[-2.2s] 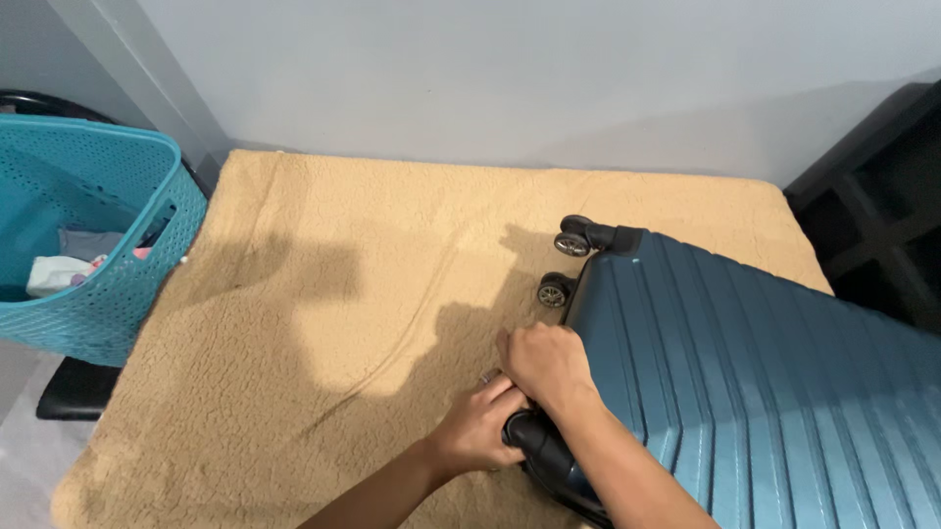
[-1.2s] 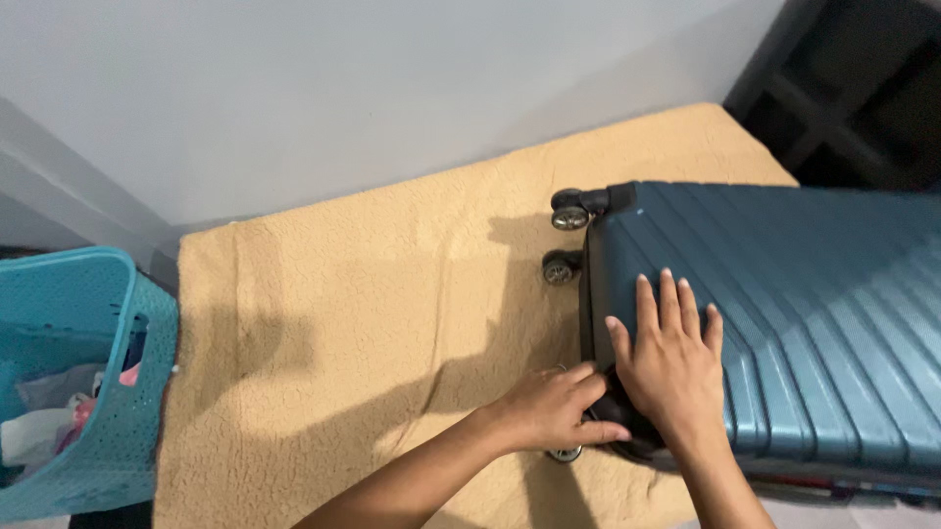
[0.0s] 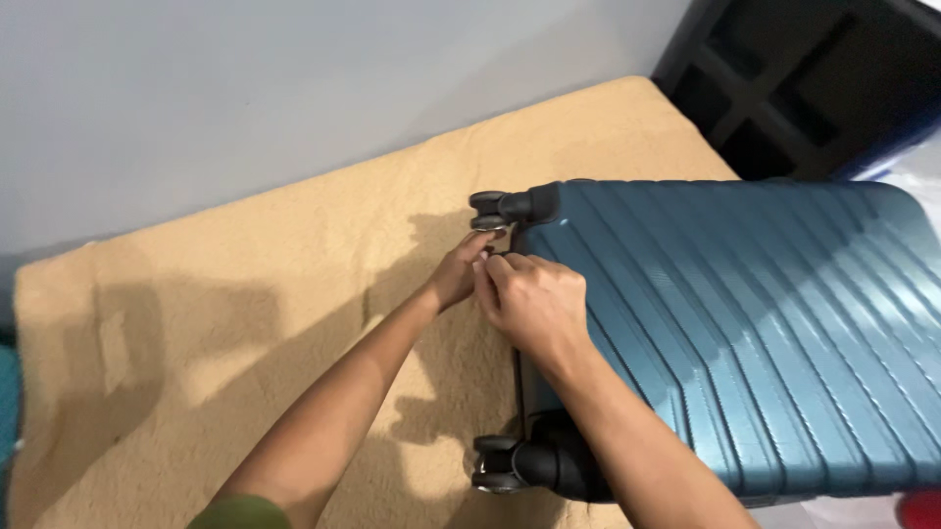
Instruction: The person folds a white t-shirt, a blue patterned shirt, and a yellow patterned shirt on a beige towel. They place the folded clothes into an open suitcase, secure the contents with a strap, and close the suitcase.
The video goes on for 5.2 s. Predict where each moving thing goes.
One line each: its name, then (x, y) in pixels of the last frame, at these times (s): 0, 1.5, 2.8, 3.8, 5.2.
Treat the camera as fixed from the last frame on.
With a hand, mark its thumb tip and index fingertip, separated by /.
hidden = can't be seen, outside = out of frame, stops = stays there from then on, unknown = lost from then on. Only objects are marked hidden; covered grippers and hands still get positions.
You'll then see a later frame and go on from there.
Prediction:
teal hard-shell suitcase: (743, 331) (746, 345) (708, 224) (697, 211) (685, 226)
left hand: (486, 250)/(500, 231) (538, 234)/(541, 226) (490, 212)/(500, 208) (471, 243)/(487, 233) (473, 255)/(481, 260)
right hand: (478, 262)/(500, 282) (573, 276)/(595, 243) (534, 300)/(550, 305) (526, 289)/(539, 298) (561, 324)/(571, 324)

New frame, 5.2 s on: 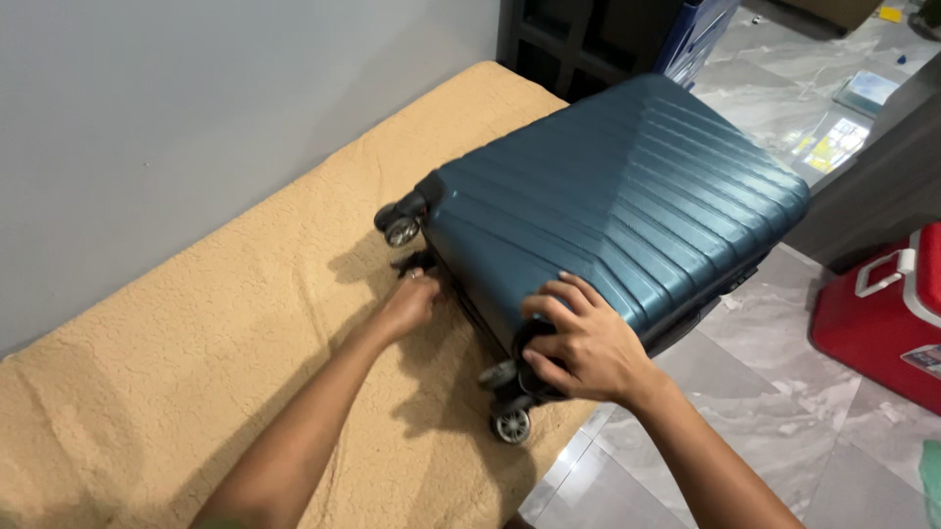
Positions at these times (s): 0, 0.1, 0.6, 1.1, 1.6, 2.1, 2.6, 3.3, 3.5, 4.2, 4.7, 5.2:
teal hard-shell suitcase: (610, 220) (609, 221) (614, 210) (603, 214) (607, 209) (613, 206) (607, 211) (596, 214) (581, 213) (497, 208) (446, 193) (453, 192)
left hand: (420, 299)/(430, 301) (429, 300)/(431, 302) (482, 321)/(467, 289) (485, 326)/(483, 294) (447, 313)/(453, 293) (448, 282)/(447, 275) (427, 288)/(440, 282) (447, 330)/(459, 313) (443, 332)/(451, 319) (368, 270)/(361, 257) (388, 257)/(364, 229) (402, 260)/(375, 230)
right hand: (528, 357)/(537, 353) (529, 355)/(538, 350) (518, 335)/(528, 331) (506, 341)/(518, 337) (509, 328)/(510, 321) (497, 294)/(530, 247) (494, 299)/(526, 247) (485, 300)/(518, 245) (472, 302)/(501, 247) (436, 302)/(428, 256) (447, 288)/(429, 245) (456, 287)/(439, 246)

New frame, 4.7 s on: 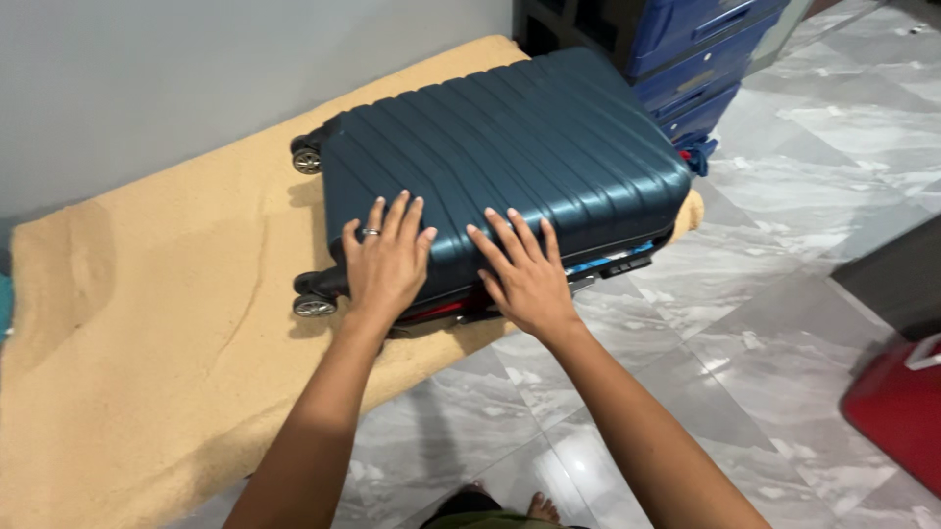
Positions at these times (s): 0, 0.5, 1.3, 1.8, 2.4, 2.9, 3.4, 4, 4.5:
teal hard-shell suitcase: (500, 179) (507, 179) (512, 174) (451, 213) (415, 251) (429, 227) (421, 204) (460, 202) (490, 235)
left hand: (431, 230)/(415, 200) (443, 236)/(425, 202) (497, 237)/(474, 188) (500, 274)/(506, 221) (479, 348)/(500, 277) (495, 312)/(506, 242) (492, 270)/(501, 199) (310, 273)/(272, 268) (308, 383)/(310, 354)
right hand: (481, 273)/(471, 226) (492, 274)/(482, 230) (638, 236)/(658, 195) (656, 260)/(641, 229) (647, 292)/(622, 284) (631, 332)/(610, 314) (554, 305)/(543, 295) (570, 292)/(572, 296) (616, 355)/(607, 348)

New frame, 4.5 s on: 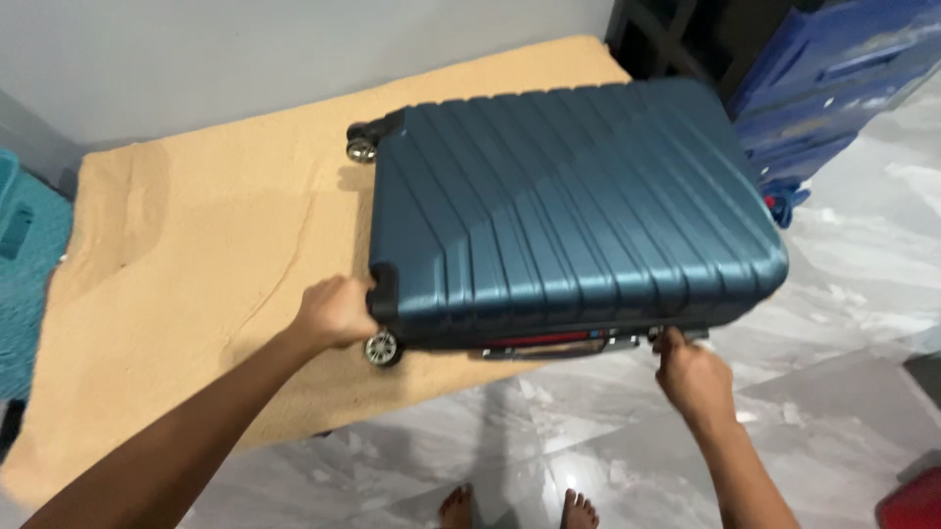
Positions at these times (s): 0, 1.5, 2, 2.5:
teal hard-shell suitcase: (566, 213) (632, 235) (626, 221) (599, 206)
left hand: (366, 325)/(370, 298) (443, 347)/(447, 350) (442, 322)/(421, 321) (385, 239)/(384, 235)
right hand: (668, 358)/(660, 349) (439, 354)/(452, 358) (475, 349)/(487, 350) (602, 286)/(607, 293)

